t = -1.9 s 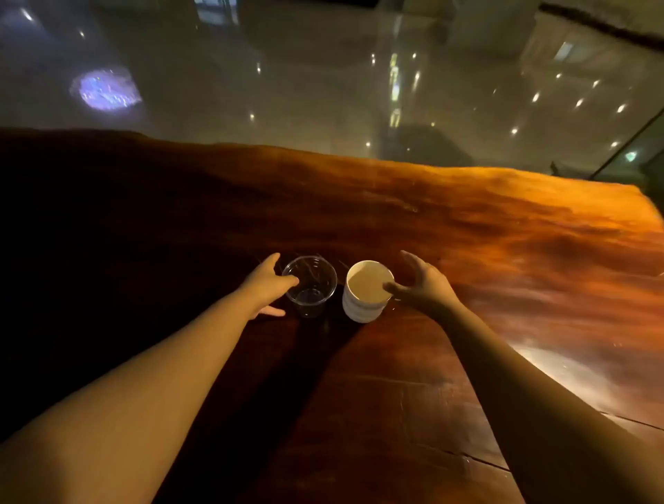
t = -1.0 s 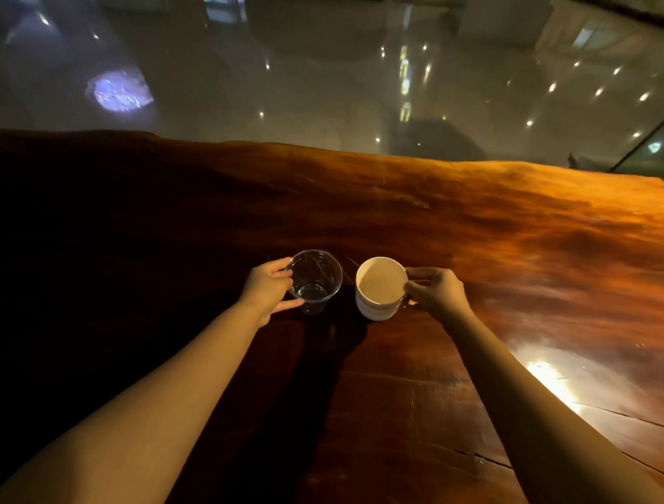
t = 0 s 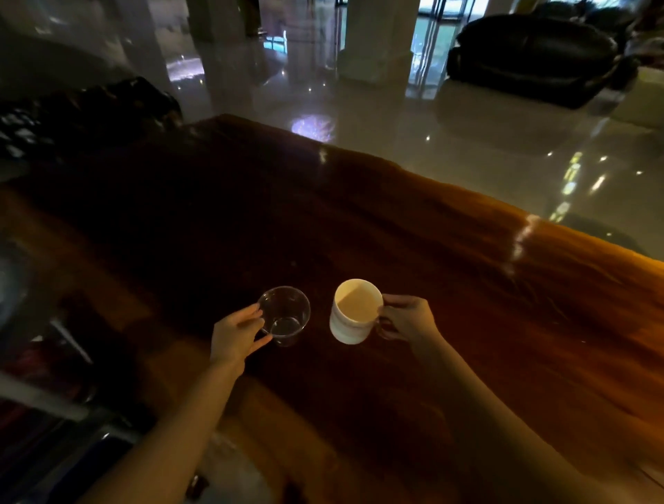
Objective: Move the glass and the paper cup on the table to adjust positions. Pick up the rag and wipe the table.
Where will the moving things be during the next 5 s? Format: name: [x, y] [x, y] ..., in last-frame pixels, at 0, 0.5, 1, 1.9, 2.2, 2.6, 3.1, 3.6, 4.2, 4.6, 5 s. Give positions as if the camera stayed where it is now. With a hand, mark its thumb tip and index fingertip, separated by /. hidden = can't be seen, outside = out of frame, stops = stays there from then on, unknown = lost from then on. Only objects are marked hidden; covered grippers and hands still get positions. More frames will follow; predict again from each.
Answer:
clear glass cup: [284, 315] [213, 323] [222, 327] stops
white paper cup: [355, 310] [265, 317] [266, 325] [260, 322] stops
purple rag: hidden hidden hidden outside outside outside outside [380, 272] [596, 373] [596, 370] [584, 362]
left hand: [263, 321]/[257, 306] [193, 331]/[194, 319] [200, 334]/[200, 325] outside outside outside [21, 297]/[17, 257] [375, 290]/[394, 254] [560, 382]/[574, 359] [569, 385]/[581, 365] [484, 300]/[483, 279]
right hand: [377, 311]/[378, 301] [283, 318]/[285, 307] [282, 324]/[282, 318] outside outside outside [50, 284]/[31, 251] [399, 303]/[400, 261] [580, 394]/[582, 365] [588, 391]/[590, 367] [545, 387]/[543, 356]

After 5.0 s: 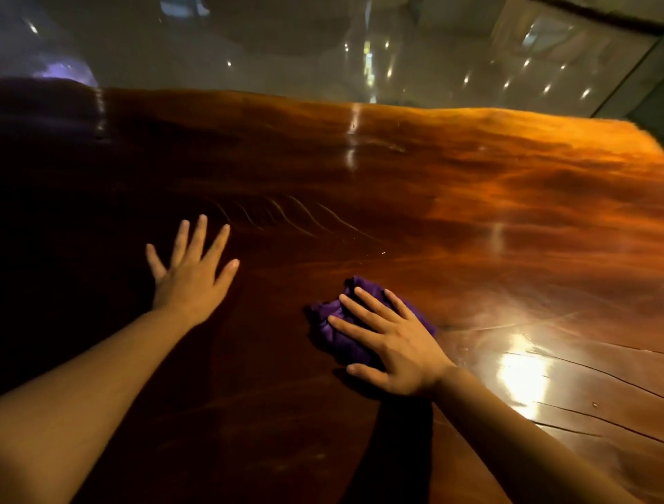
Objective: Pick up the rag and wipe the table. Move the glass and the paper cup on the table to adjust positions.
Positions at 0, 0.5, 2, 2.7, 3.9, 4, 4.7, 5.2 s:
purple rag: [363, 324] [359, 250] [271, 323] [304, 442] hidden hidden hidden hidden
left hand: [234, 262]/[222, 227] [231, 263]/[211, 231] [205, 265]/[197, 239] [303, 467]/[311, 408] unknown
right hand: [346, 366]/[331, 315] [343, 264]/[344, 231] [270, 365]/[254, 324] [335, 479]/[332, 425] unknown

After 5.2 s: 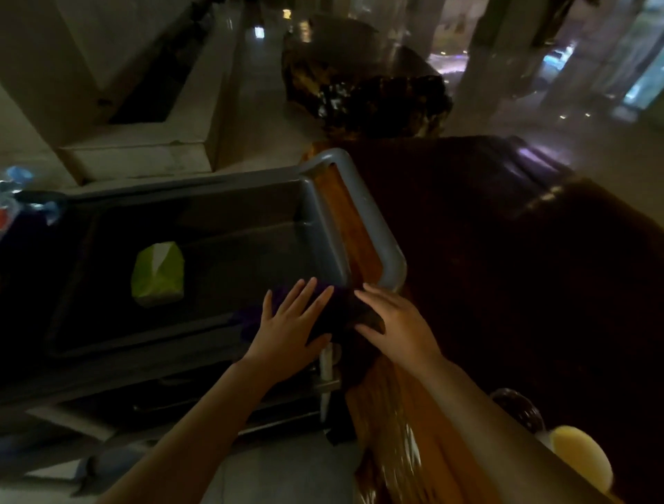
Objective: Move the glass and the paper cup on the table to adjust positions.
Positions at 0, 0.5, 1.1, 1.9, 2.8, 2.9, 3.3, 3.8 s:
clear glass cup: [517, 413] [517, 413] [516, 430] outside outside outside outside outside
white paper cup: [579, 458] [579, 458] [574, 468] outside outside outside outside outside
purple rag: [285, 320] [312, 307] hidden hidden hidden hidden hidden hidden
left hand: [330, 334]/[329, 283] [504, 401]/[502, 360] [500, 417]/[505, 393] outside outside outside outside outside
right hand: [356, 322]/[356, 285] [614, 482]/outside [601, 492]/[603, 471] outside unknown

